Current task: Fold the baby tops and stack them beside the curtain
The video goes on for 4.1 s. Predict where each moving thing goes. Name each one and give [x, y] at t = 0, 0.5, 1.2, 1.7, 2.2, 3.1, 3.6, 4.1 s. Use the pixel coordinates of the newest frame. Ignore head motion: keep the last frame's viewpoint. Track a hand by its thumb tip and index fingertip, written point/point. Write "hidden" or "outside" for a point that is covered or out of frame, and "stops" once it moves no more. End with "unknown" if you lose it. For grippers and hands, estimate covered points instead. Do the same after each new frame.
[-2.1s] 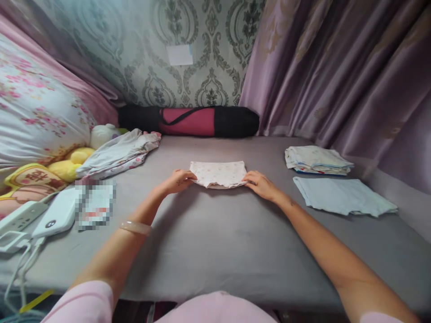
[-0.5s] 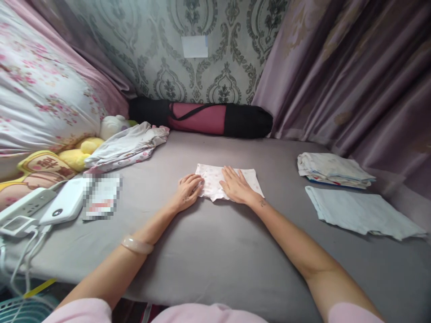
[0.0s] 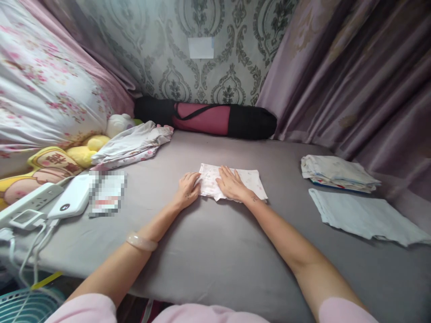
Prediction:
pale pink patterned baby top: [232, 183] [231, 182] [231, 183] [232, 185] [232, 184] [230, 184] [232, 186] [244, 187]
left hand: [198, 184]/[202, 176] [195, 182]/[199, 174] [186, 181]/[192, 173] [203, 184]/[206, 177] [205, 188]/[206, 181] [201, 180]/[197, 176] [206, 178]/[199, 181] unknown
right hand: [217, 178]/[219, 169] [204, 176]/[207, 167] [193, 180]/[198, 171] [220, 181]/[221, 172] [231, 182]/[232, 173] [267, 183]/[263, 184] [254, 183]/[256, 189] [265, 184]/[264, 189]

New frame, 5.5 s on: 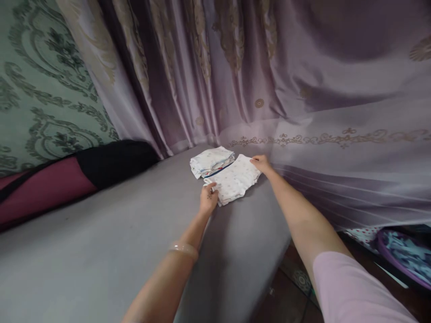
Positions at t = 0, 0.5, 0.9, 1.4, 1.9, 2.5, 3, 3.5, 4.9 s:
pale pink patterned baby top: [234, 179] [228, 182] [182, 208] stops
left hand: [217, 191]/[216, 184] [211, 200]/[214, 194] [192, 219]/[196, 212] [89, 278]/[94, 264] outside outside unknown
right hand: [251, 161]/[250, 161] [249, 165]/[248, 163] [203, 190]/[201, 188] [151, 229]/[149, 231] [106, 263]/[104, 263] [100, 264]/[94, 262] [99, 263]/[93, 262] [100, 263]/[94, 261] [24, 273]/[50, 266]

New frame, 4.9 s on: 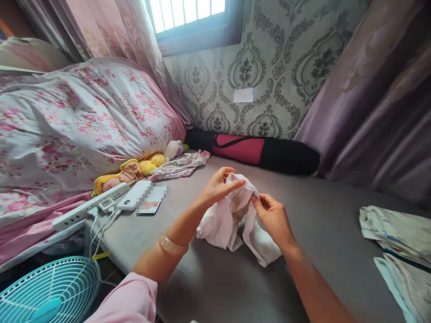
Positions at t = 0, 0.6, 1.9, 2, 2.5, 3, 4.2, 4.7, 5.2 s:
white long-sleeved baby top: [236, 215] [252, 209] [255, 215] [254, 215] [255, 217] [253, 217] [257, 182] [272, 209] [271, 176]
left hand: [246, 181]/[237, 174] [227, 218]/[226, 214] [232, 204]/[233, 194] [231, 203]/[234, 195] [234, 205]/[239, 203] [233, 202]/[235, 199] [237, 124]/[236, 125] [248, 127]/[244, 129] [251, 136]/[248, 138]
right hand: [251, 195]/[249, 199] [273, 188]/[269, 190] [288, 209]/[276, 203] [288, 209]/[275, 201] [288, 212]/[273, 204] [286, 215]/[274, 206] [316, 145]/[306, 143] [321, 151]/[316, 152] unknown

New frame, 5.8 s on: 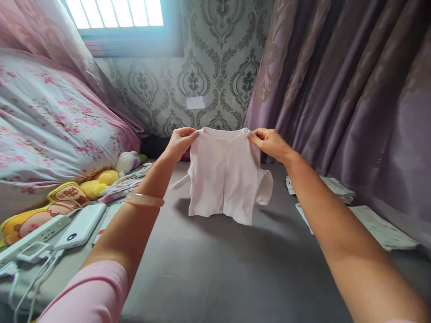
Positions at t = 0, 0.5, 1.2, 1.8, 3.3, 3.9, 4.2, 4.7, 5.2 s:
white long-sleeved baby top: [224, 176] [223, 163] [226, 232] [220, 249] [220, 216] stops
left hand: [202, 132]/[200, 137] [191, 132]/[193, 128] [193, 158]/[190, 160] [202, 192]/[200, 195] [227, 185]/[232, 185] [237, 190]/[234, 184] [239, 192]/[238, 184] stops
right hand: [244, 134]/[247, 141] [251, 136]/[251, 133] [249, 164]/[251, 169] [236, 194]/[235, 195] [241, 172]/[237, 183] unknown

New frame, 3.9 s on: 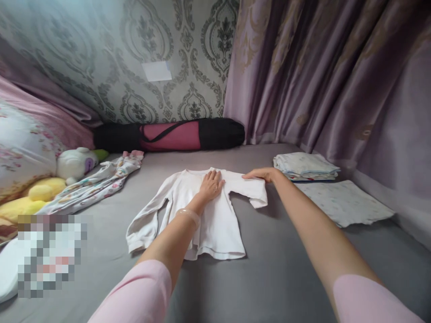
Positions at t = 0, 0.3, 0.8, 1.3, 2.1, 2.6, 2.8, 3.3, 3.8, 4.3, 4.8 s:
white long-sleeved baby top: [209, 212] [210, 213] [208, 212] [208, 212] [208, 211] [208, 212] [208, 212] [200, 213] stops
left hand: [223, 181]/[220, 173] [226, 183]/[223, 173] [228, 185]/[224, 174] [228, 185]/[224, 175] [228, 185]/[223, 175] [228, 185]/[224, 175] [227, 183]/[223, 176] [184, 205]/[186, 191] [134, 236]/[128, 237] [138, 234]/[137, 237] [91, 206]/[104, 202]

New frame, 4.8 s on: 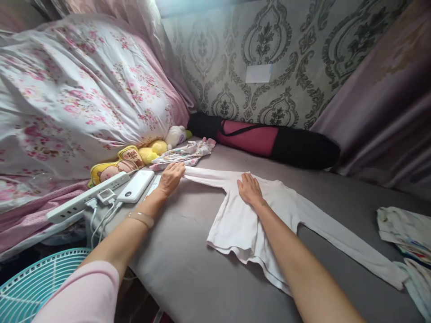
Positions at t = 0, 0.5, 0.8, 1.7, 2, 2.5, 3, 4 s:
left hand: [180, 171]/[186, 171] [176, 173]/[186, 170] [189, 172]/[189, 173] [230, 176]/[231, 176] [228, 181]/[224, 174] [199, 175]/[197, 169] [205, 195]/[203, 189] [222, 242]/[216, 216]
right hand: [239, 181]/[242, 175] [239, 181]/[242, 174] [239, 181]/[242, 174] [238, 181]/[242, 174] [238, 181]/[242, 174] [238, 181]/[242, 174] [284, 194]/[278, 188] [276, 194]/[277, 185]

